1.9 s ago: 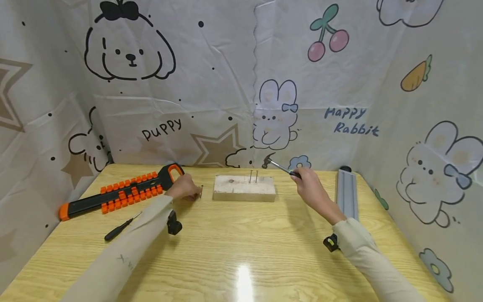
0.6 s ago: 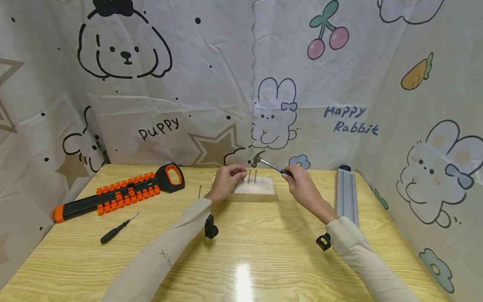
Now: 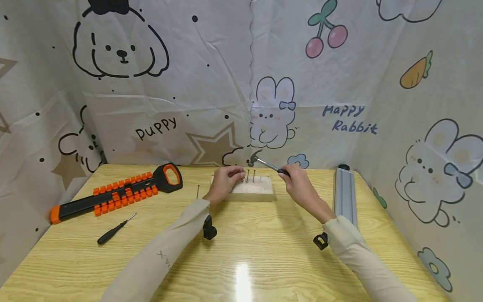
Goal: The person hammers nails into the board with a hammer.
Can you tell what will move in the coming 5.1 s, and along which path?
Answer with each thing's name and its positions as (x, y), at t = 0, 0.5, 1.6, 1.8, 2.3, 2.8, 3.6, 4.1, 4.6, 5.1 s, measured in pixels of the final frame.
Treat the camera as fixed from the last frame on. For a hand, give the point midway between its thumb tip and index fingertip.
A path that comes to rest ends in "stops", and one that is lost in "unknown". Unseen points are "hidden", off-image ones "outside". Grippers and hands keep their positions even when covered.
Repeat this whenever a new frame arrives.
small claw hammer with black grip: (271, 166) (266, 168) (265, 169) (264, 170) (271, 154) (265, 167) (266, 169) (271, 153) (264, 168) (265, 164)
right hand: (278, 173) (273, 171) (272, 174) (272, 174) (273, 164) (272, 173) (272, 174) (273, 164) (271, 173) (272, 167)

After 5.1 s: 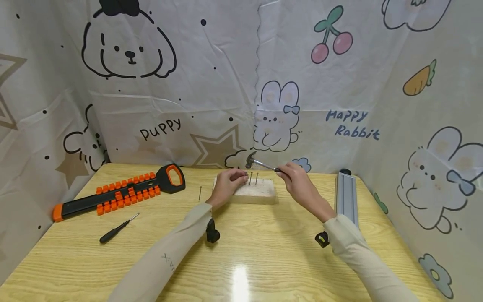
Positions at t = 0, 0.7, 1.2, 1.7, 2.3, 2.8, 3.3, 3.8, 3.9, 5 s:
small claw hammer with black grip: (269, 167) (267, 172) (268, 171) (269, 174) (268, 171) (268, 174) (266, 172) (275, 154) (273, 157) (276, 170)

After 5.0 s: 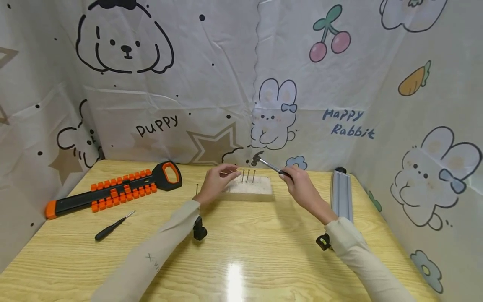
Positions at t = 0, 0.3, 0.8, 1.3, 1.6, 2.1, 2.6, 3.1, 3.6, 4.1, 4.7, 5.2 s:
small claw hammer with black grip: (273, 168) (274, 167) (281, 162) (280, 166) (281, 165) (273, 165) (268, 167) (265, 168) (259, 166) (258, 166) (260, 167) (263, 157)
thin metal nail: (196, 190) (196, 190) (196, 190) (199, 190) (198, 186) (230, 166) (238, 175) stops
left hand: (238, 170) (220, 165) (199, 186) (196, 190) (199, 184) (231, 166) (241, 171) stops
right hand: (278, 174) (278, 174) (284, 170) (284, 173) (286, 173) (278, 172) (273, 174) (270, 174) (266, 170) (264, 172) (265, 172) (269, 163)

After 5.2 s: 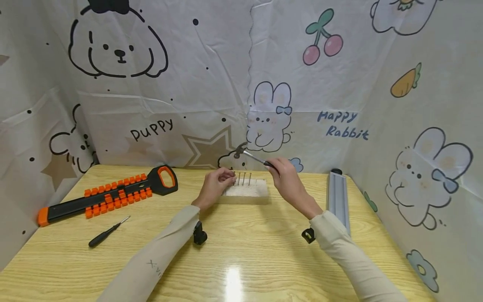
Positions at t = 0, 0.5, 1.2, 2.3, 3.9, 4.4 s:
small claw hammer with black grip: (258, 159) (254, 163) (255, 171) (254, 173) (253, 176) (259, 169)
right hand: (264, 166) (261, 171) (260, 175) (261, 176) (260, 178) (263, 175)

